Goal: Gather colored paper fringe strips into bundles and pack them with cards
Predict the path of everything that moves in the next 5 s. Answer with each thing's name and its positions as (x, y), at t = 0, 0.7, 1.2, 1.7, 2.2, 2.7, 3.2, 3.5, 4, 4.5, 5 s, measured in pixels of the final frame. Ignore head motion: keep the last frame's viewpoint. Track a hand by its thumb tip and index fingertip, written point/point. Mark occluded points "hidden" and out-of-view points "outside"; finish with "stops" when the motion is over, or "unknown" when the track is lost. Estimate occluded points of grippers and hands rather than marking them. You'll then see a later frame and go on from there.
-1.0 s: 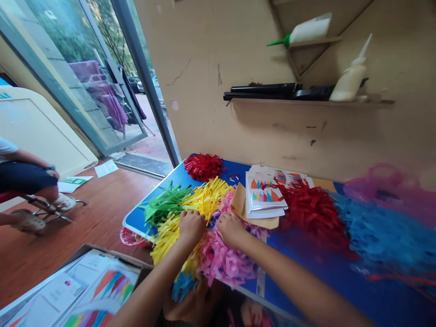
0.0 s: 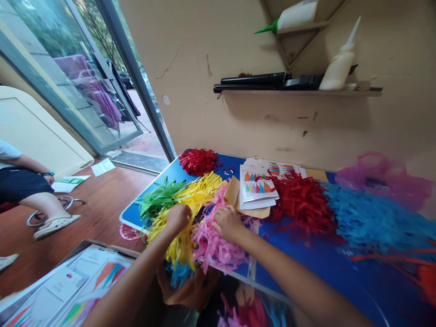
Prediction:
yellow paper fringe sheet: hidden (184, 208) (176, 165) (271, 231) (291, 243) (293, 255) (289, 255) (293, 257) (292, 259) (291, 258) (294, 257)
left hand: (193, 215)/(189, 214) (183, 193)/(183, 193) (195, 183)/(196, 179) (258, 237)/(263, 231) (282, 261)/(294, 263) (288, 266)/(301, 273) (256, 247)/(267, 244) (285, 274)/(294, 268) (278, 245)/(275, 249) (277, 243)/(270, 247) (280, 261)/(288, 256)
right hand: (212, 225)/(215, 222) (186, 232)/(193, 220) (196, 221)/(190, 204) (318, 279)/(303, 259) (366, 257)/(324, 233) (323, 280)/(327, 255) (315, 281)/(305, 277) (310, 279)/(303, 277) (309, 262)/(312, 269) (309, 261)/(313, 268) (309, 275)/(305, 268)

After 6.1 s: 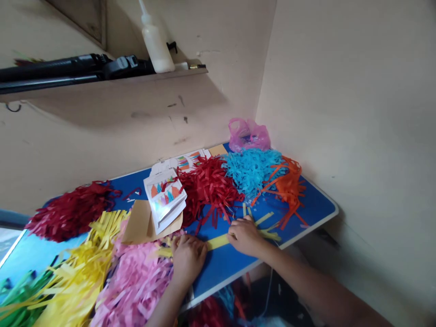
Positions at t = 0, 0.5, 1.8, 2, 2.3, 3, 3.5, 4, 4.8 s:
yellow paper fringe sheet: (217, 242) (216, 241) (217, 243) (219, 240) (218, 241) (218, 240) (225, 319) outside outside
left hand: (206, 242)/(205, 251) (208, 248)/(212, 245) (207, 249)/(215, 246) (211, 246)/(215, 245) (208, 246)/(211, 248) (210, 247)/(218, 242) outside/(226, 309) outside outside
right hand: (230, 235)/(235, 241) (226, 240)/(227, 242) (226, 237)/(228, 238) (224, 236)/(227, 237) (225, 236)/(227, 240) (225, 234)/(228, 238) (220, 317)/(227, 324) outside (237, 267)/(235, 269)

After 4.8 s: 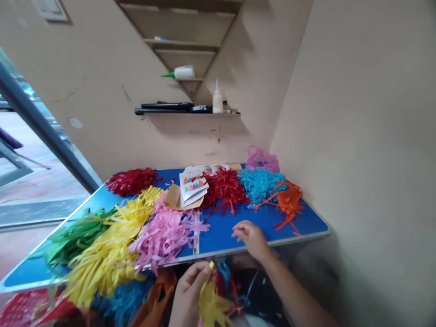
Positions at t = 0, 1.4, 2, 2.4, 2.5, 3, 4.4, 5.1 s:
yellow paper fringe sheet: (213, 300) (214, 309) (210, 309) (215, 302) (214, 306) (221, 310) (219, 312) (218, 313)
thin white string: hidden hidden hidden hidden hidden (222, 283) (251, 264) (227, 279)
left hand: (210, 265)/(211, 269) (218, 282)/(217, 282) (216, 281)/(218, 286) (222, 288)/(221, 287) (222, 289)/(221, 293) (218, 286)/(223, 288) (230, 264)/(226, 273) (219, 271)/(218, 272)
right hand: (234, 229)/(232, 232) (224, 279)/(222, 276) (219, 284)/(220, 280) (219, 288)/(224, 287) (219, 290)/(224, 290) (224, 283)/(224, 284) (278, 257)/(275, 256) (267, 260)/(263, 269)

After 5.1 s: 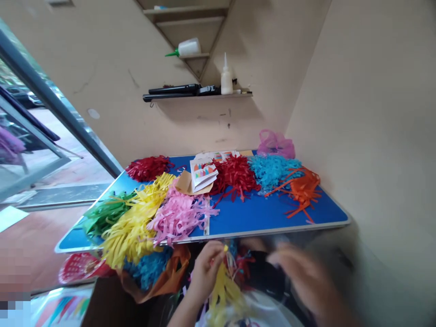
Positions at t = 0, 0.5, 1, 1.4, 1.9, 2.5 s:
thin white string: (234, 259) (226, 248) (233, 267) (235, 271) (233, 263) (233, 266)
left hand: (226, 251)/(225, 252) (218, 254)/(216, 251) (225, 256)/(222, 254) (229, 262)/(224, 257) (225, 258)/(221, 255) (227, 262)/(224, 258)
right hand: (274, 246)/(270, 254) (231, 249)/(231, 264) (227, 250)/(227, 260) (230, 249)/(228, 258) (235, 257)/(234, 271) (232, 260)/(231, 273)

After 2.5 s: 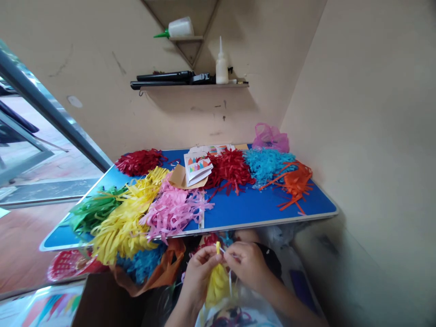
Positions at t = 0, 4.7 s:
yellow paper fringe sheet: (218, 280) (192, 261)
left hand: (222, 256)/(219, 252) (133, 186)/(137, 189)
right hand: (227, 254)/(226, 267) (238, 229)/(235, 221)

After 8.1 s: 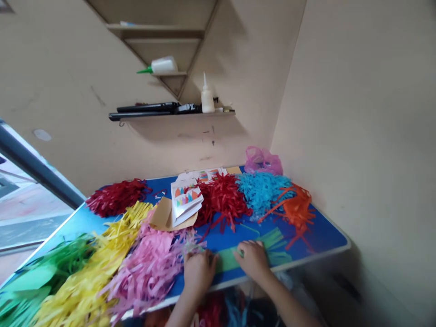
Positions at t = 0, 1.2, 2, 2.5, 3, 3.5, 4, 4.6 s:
left hand: (215, 254)/(212, 261) (216, 268)/(222, 265) (218, 254)/(214, 262) (221, 261)/(221, 261) (215, 260)/(217, 263) (219, 257)/(223, 259) (222, 258)/(224, 262) (218, 256)/(219, 258)
right hand: (238, 252)/(240, 257) (241, 269)/(238, 258) (237, 249)/(241, 253) (233, 254)/(235, 258) (241, 251)/(243, 254) (238, 253)/(237, 253) (230, 254)/(230, 254) (240, 251)/(240, 250)

